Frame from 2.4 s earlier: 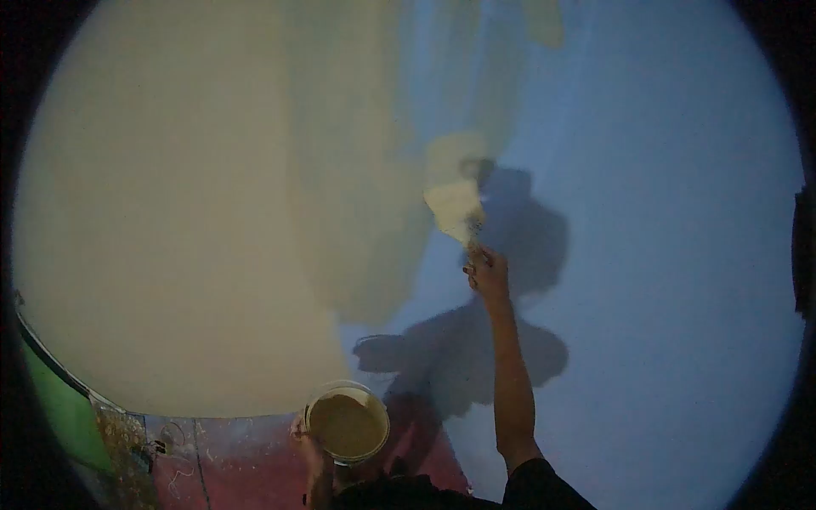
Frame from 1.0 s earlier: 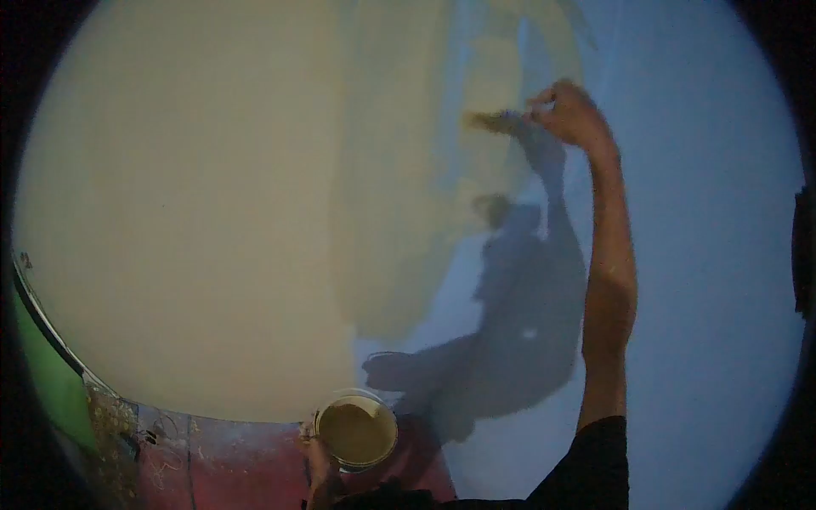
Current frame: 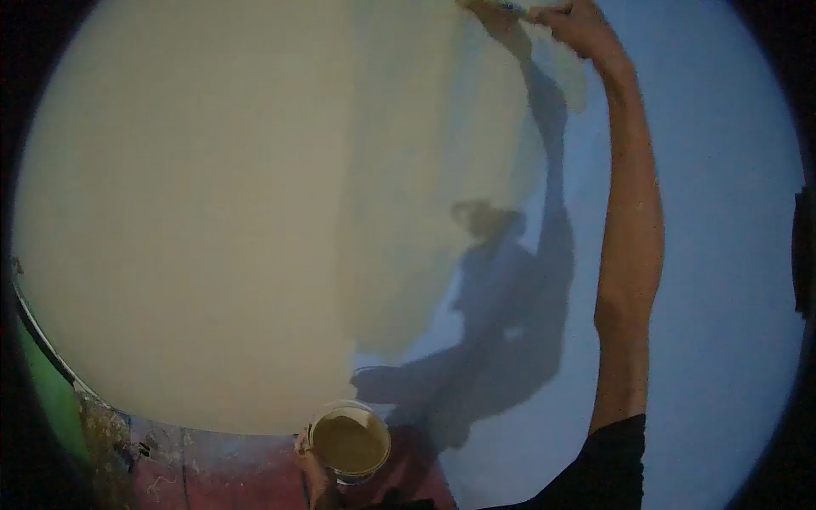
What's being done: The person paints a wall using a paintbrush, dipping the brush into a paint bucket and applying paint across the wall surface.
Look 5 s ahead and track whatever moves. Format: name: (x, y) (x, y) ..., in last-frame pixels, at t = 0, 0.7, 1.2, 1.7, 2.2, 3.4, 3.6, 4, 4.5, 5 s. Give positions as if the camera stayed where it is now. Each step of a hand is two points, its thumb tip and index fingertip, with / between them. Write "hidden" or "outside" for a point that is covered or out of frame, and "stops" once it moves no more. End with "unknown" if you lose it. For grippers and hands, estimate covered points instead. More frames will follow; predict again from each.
wide paintbrush: (507, 8) (498, 146) (472, 161) (538, 44) (561, 32) (467, 300) (493, 250) (534, 165) (515, 182) (525, 123)
small paint bucket: (349, 442) (345, 440) (340, 447) (345, 438) (332, 429) (358, 429) (362, 432) (362, 435) (346, 432) (347, 426)
left hand: (309, 438)/(312, 432) (299, 434)/(303, 425) (290, 434)/(299, 428) (300, 428)/(307, 424) (292, 421)/(296, 414) (316, 416)/(320, 412) (322, 419)/(326, 415) (316, 421)/(320, 415) stops
right hand: (535, 12)/(544, 16) (513, 182)/(509, 165) (502, 154)/(514, 157) (562, 50)/(573, 62) (571, 42)/(573, 45) (477, 313)/(486, 314) (504, 265)/(515, 264) (553, 178)/(563, 171) (525, 198)/(536, 195) (532, 144)/(545, 140)

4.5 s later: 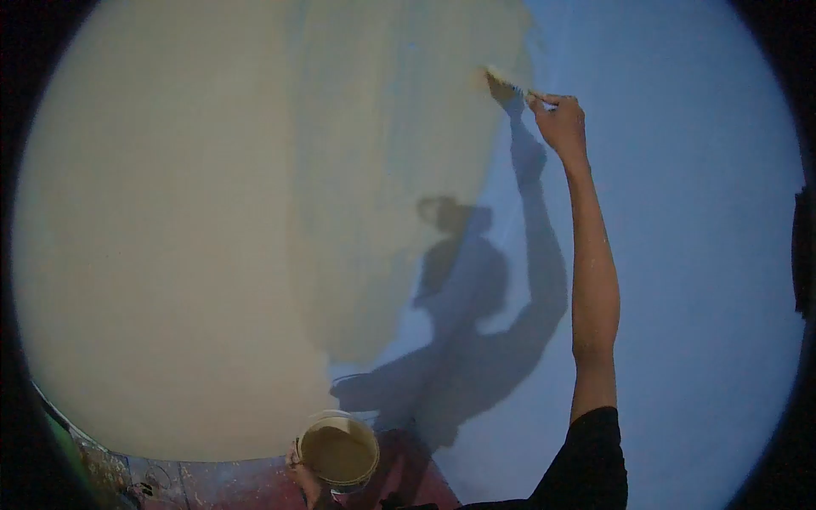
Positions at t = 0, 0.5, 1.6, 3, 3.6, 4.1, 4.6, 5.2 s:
wide paintbrush: (514, 84) (514, 26) (431, 282) (399, 273) (362, 289) (365, 290) (379, 283) (411, 346)
small paint bucket: (338, 453) (338, 445) (334, 438) (319, 446) (312, 440) (315, 435) (320, 427) (361, 443)
left hand: (297, 448)/(303, 443) (295, 444)/(301, 435) (297, 433)/(303, 426) (292, 440)/(297, 435) (290, 440)/(292, 434) (300, 434)/(297, 427) (303, 425)/(305, 421) (344, 443)/(346, 439)
right hand: (530, 98)/(539, 100) (526, 45)/(538, 46) (434, 304)/(437, 292) (402, 292)/(406, 283) (363, 302)/(371, 293) (365, 300)/(374, 292) (374, 289)/(388, 282) (409, 356)/(413, 348)

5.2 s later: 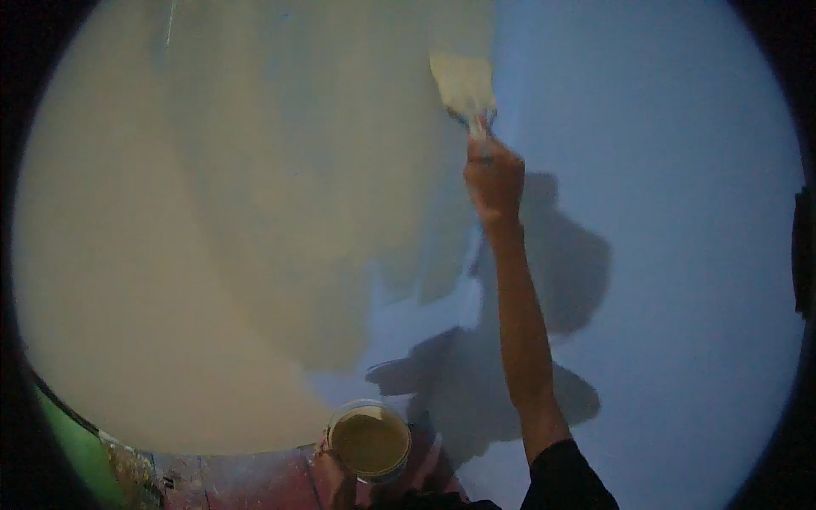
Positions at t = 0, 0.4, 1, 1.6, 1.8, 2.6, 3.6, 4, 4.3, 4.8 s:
wide paintbrush: (472, 105) (347, 186) (341, 260) (344, 105) (340, 34) (318, 202) (348, 269) (331, 142) (314, 35) outside
small paint bucket: (369, 441) (290, 428) (273, 420) (268, 413) (270, 414) (279, 428) (284, 434) (286, 433) (282, 433) (290, 439)
left hand: (329, 438)/(335, 430) (235, 416)/(250, 411) (216, 410)/(225, 401) (215, 403)/(222, 393) (220, 407)/(226, 393) (230, 421)/(233, 412) (241, 440)/(236, 422) (248, 445)/(241, 422) (236, 431)/(237, 418) (239, 436)/(243, 424)
right hand: (471, 137)/(479, 119) (346, 231)/(355, 201) (350, 299)/(357, 276) (347, 145)/(351, 111) (349, 67)/(353, 37) (322, 250)/(322, 210) (352, 296)/(361, 289) (334, 176)/(345, 151) (316, 59)/(328, 37) outside

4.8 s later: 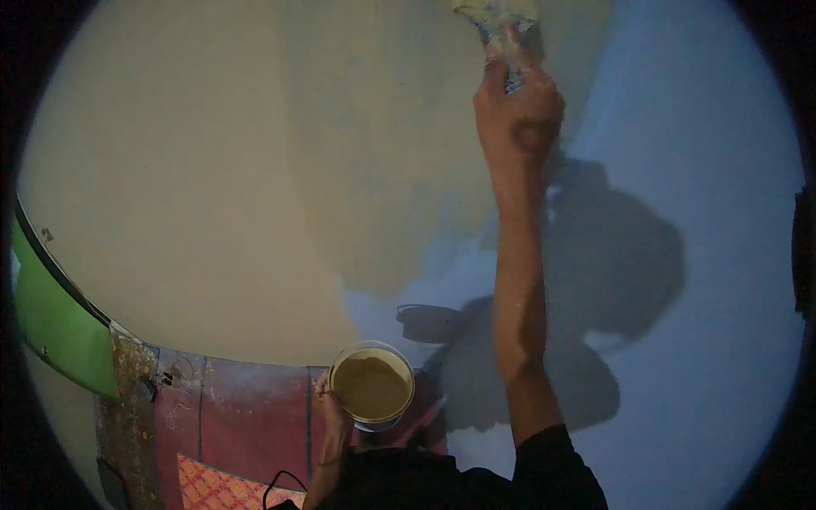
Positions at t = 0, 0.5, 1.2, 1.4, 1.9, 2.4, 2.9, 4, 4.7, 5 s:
wide paintbrush: (502, 23) (451, 231) (470, 233) (493, 188) (431, 258) (447, 132) (425, 331) (428, 339) (444, 263) (456, 230)
left hand: (332, 379)/(337, 370) (333, 380)/(338, 376) (334, 383)/(336, 370) (332, 378)/(334, 367) (338, 386)/(334, 371) (320, 386)/(322, 377) (326, 388)/(328, 379) (333, 397)/(333, 382) stops
right hand: (493, 57)/(508, 30) (445, 273)/(454, 247) (465, 280)/(468, 258) (482, 229)/(474, 219) (442, 283)/(445, 275) (454, 171)/(448, 174) (426, 341)/(422, 348) (425, 349)/(427, 353) (448, 275)/(441, 288) (470, 249)/(456, 268)

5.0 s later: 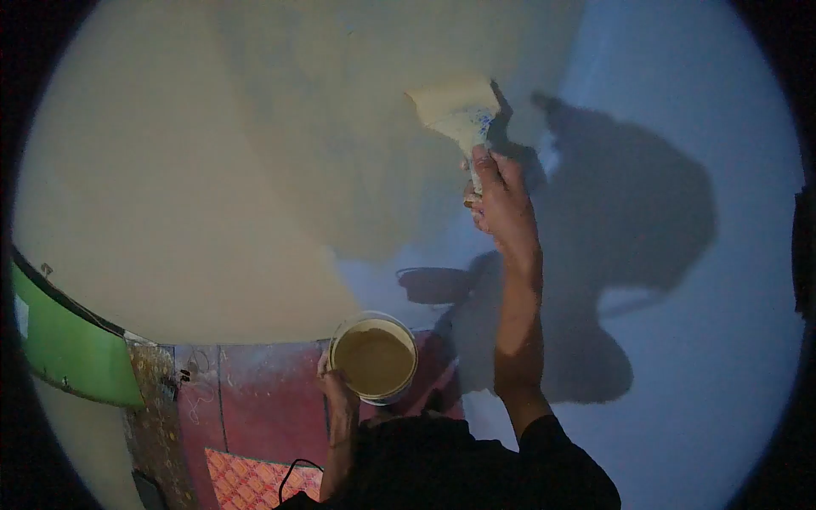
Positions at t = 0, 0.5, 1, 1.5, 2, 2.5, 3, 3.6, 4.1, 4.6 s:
wide paintbrush: (463, 122) (444, 134) (438, 281) (459, 257) (511, 50) (509, 52) (448, 280) (487, 192) (553, 53) (477, 213)
left hand: (335, 357)/(337, 345) (336, 363)/(336, 349) (342, 374)/(334, 351) (336, 363)/(341, 353) (339, 368)/(336, 348) (333, 359)/(338, 350) (333, 364)/(340, 352) (343, 378)/(340, 356) (338, 371)/(339, 356) (341, 380)/(338, 359)
right hand: (485, 142)/(468, 173) (451, 164)/(441, 185) (436, 307)/(442, 299) (456, 269)/(457, 275) (517, 64)/(513, 78) (514, 61)/(501, 75) (452, 294)/(446, 308) (493, 209)/(483, 227) (563, 22)/(547, 37) (481, 235)/(468, 247)

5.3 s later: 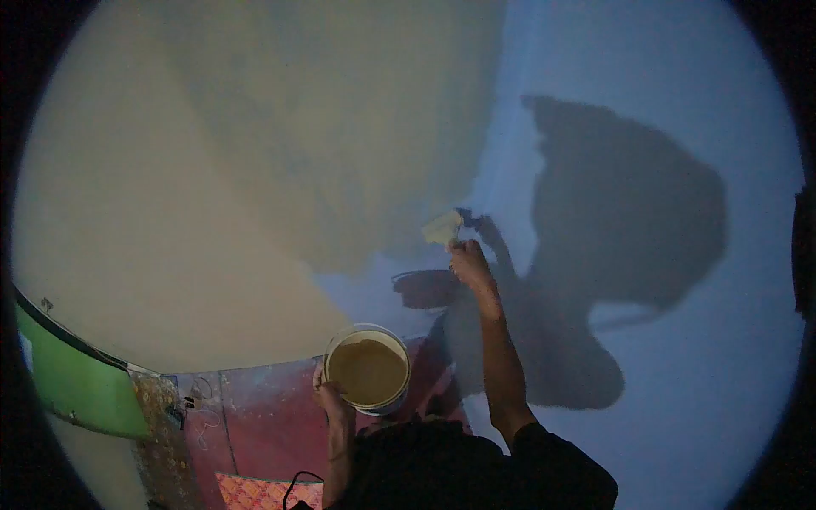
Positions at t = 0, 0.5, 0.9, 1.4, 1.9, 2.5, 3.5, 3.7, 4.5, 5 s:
wide paintbrush: (446, 233) (445, 162) (441, 254) (449, 259) (477, 130) (453, 232) (420, 351) (407, 353) (398, 352) (397, 353)
small paint bucket: (367, 370) (369, 372) (371, 366) (374, 364) (374, 357) (381, 354) (387, 356) (388, 354) (399, 359) (399, 358)
left hand: (329, 377)/(326, 360) (334, 378)/(333, 357) (333, 371)/(334, 358) (325, 365)/(334, 353) (338, 370)/(334, 348) (338, 366)/(332, 342) (354, 368)/(343, 340) (351, 358)/(343, 338) (359, 369)/(352, 343) (358, 364)/(351, 344)
right hand: (447, 242)/(449, 255) (456, 189)/(446, 209) (445, 269)/(442, 285) (454, 266)/(450, 275) (488, 152)/(479, 171) (458, 251)/(451, 266) (469, 366)/(468, 352) (431, 360)/(433, 344) (393, 357)/(406, 348) (392, 360)/(409, 352)

